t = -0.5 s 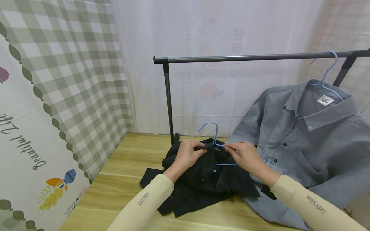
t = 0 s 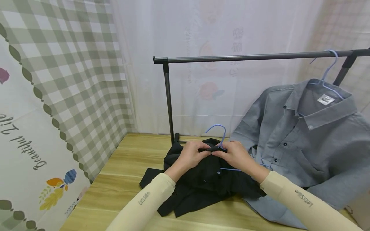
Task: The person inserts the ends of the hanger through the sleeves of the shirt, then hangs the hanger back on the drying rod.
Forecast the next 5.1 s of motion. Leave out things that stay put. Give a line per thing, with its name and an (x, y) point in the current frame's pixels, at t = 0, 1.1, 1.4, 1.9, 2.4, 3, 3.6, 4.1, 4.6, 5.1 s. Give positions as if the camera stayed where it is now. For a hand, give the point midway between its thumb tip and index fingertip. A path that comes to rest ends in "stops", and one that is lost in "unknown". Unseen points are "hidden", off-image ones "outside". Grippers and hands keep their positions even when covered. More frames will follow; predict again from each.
black button-up shirt: (201, 178) (203, 172) (204, 169) (201, 167) (199, 173) (200, 172) (200, 172) (195, 167) (196, 171) (198, 169)
blue wire hanger: (221, 146) (237, 139) (241, 136) (236, 135) (224, 141) (223, 142) (226, 140) (223, 136) (220, 137) (223, 134)
left hand: (215, 151) (182, 153) (175, 143) (160, 138) (195, 140) (198, 148) (186, 147) (176, 147) (168, 148) (165, 147)
right hand: (218, 153) (241, 145) (245, 143) (241, 142) (228, 148) (226, 149) (228, 147) (225, 144) (224, 144) (226, 141)

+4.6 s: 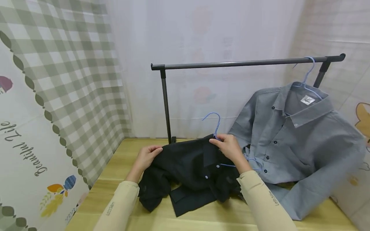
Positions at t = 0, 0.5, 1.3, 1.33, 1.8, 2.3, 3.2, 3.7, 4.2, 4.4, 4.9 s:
black button-up shirt: (194, 170) (195, 168) (200, 156) (199, 155) (202, 157) (200, 159) (192, 179) stops
blue wire hanger: (216, 137) (218, 133) (230, 124) (232, 123) (231, 125) (229, 130) (205, 148) stops
left hand: (166, 149) (163, 148) (147, 160) (147, 162) (159, 181) unknown
right hand: (219, 143) (221, 140) (231, 131) (233, 130) (234, 131) (230, 135) (207, 154) stops

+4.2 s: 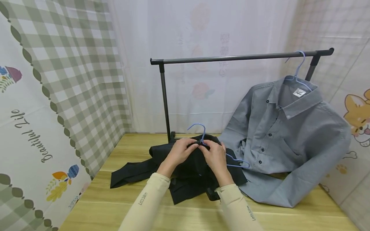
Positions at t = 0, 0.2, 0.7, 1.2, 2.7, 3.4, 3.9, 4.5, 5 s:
blue wire hanger: (202, 143) (202, 143) (201, 142) (195, 140) (174, 130) (171, 134) (171, 132) (173, 132) (174, 130)
left hand: (202, 145) (202, 146) (201, 145) (194, 141) (175, 135) (173, 137) (172, 136) stops
right hand: (204, 145) (203, 145) (204, 145) (214, 148) (217, 155) (230, 149) (232, 145) (229, 145) (233, 146)

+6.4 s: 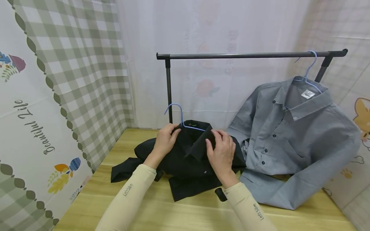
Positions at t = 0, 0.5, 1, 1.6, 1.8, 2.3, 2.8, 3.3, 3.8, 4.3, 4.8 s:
black button-up shirt: (188, 161) (192, 162) (194, 161) (192, 160) (194, 157) (198, 143) (200, 149) (202, 145) (202, 140) (212, 133) (219, 136)
blue wire hanger: (183, 125) (193, 131) (203, 128) (190, 126) (183, 121) (187, 95) (191, 102) (193, 94) (200, 88) (220, 77) (224, 79)
left hand: (184, 129) (193, 135) (186, 132) (182, 132) (177, 127) (179, 103) (183, 108) (178, 113) (186, 148) (150, 139) (201, 161)
right hand: (209, 138) (209, 138) (217, 135) (226, 140) (235, 140) (245, 114) (235, 124) (238, 116) (242, 112) (262, 107) (265, 107)

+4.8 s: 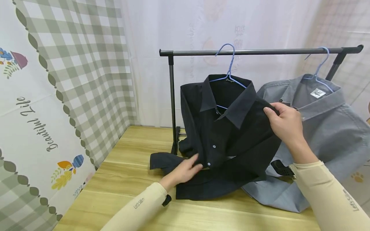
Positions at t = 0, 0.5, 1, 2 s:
black button-up shirt: (223, 136) (226, 133) (222, 129) (213, 136)
blue wire hanger: (229, 76) (231, 72) (229, 65) (211, 76)
left hand: (204, 161) (181, 126) (178, 109) (177, 109)
right hand: (272, 107) (273, 103) (271, 95) (249, 102)

